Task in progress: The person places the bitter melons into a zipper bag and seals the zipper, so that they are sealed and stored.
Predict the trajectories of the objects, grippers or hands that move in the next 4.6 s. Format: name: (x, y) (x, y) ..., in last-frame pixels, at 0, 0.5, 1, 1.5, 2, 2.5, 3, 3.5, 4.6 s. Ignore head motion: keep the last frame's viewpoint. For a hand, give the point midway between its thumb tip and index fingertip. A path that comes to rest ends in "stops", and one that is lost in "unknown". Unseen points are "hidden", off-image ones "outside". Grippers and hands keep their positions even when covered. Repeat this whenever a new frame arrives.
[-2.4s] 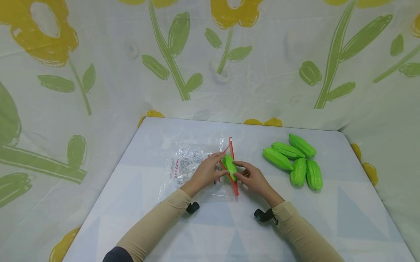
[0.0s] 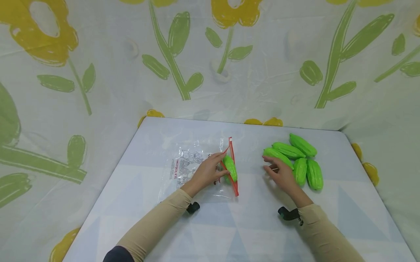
green bitter melon: (278, 159) (278, 159) (276, 158) (276, 158) (274, 159) (271, 162) (266, 165) (262, 167) (258, 167)
right hand: (263, 163) (270, 157) (278, 155) (278, 156) (275, 158) (270, 161) (264, 164) (260, 167) (257, 171)

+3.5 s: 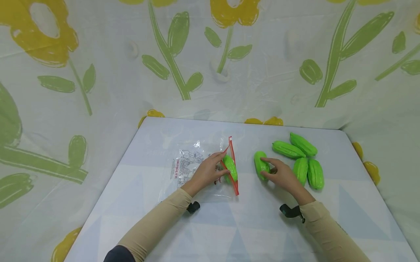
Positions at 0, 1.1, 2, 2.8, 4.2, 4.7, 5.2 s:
green bitter melon: (262, 166) (258, 166) (256, 167) (249, 167) (239, 172) stops
right hand: (261, 166) (257, 171) (256, 171) (251, 172) (241, 178) stops

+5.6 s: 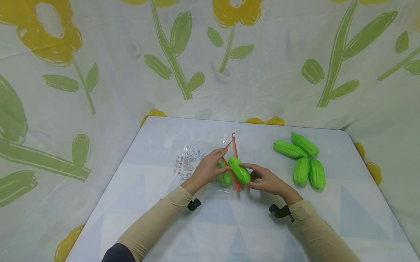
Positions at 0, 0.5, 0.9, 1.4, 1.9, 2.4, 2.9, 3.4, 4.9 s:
right hand: (242, 175) (240, 176) (240, 173) (237, 173) (237, 171) (236, 170) (235, 169) (234, 169) (238, 168)

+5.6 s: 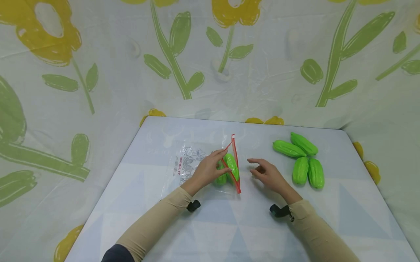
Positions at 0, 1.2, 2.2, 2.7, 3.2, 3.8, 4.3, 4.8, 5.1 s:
green bitter melon: (300, 171) (300, 171) (300, 171) (300, 170) (301, 170) (297, 170) (286, 170) (277, 168) (273, 167)
right hand: (248, 166) (276, 168) (298, 167) (301, 169) (300, 173) (295, 174) (284, 173) (276, 171) (271, 170)

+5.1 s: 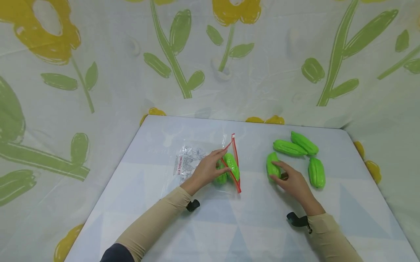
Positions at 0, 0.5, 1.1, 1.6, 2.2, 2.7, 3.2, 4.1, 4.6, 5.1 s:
green bitter melon: (273, 167) (269, 167) (268, 166) (266, 166) (260, 166) (253, 166) (248, 167) (243, 168) (240, 169) (238, 170)
right hand: (271, 170) (268, 170) (267, 171) (265, 171) (259, 170) (253, 172) (248, 174) (243, 175) (241, 175) (238, 177)

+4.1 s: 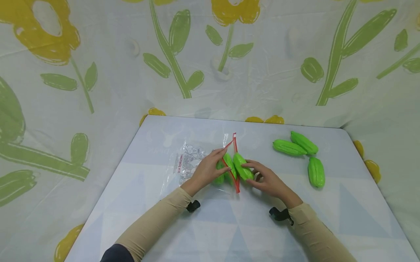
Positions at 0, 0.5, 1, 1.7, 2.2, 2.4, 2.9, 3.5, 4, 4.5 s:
green bitter melon: (243, 167) (239, 168) (238, 170) (238, 170) (236, 167) (235, 167) (233, 167) (230, 168) stops
right hand: (243, 175) (240, 175) (238, 177) (238, 176) (236, 171) (235, 171) (233, 171) stops

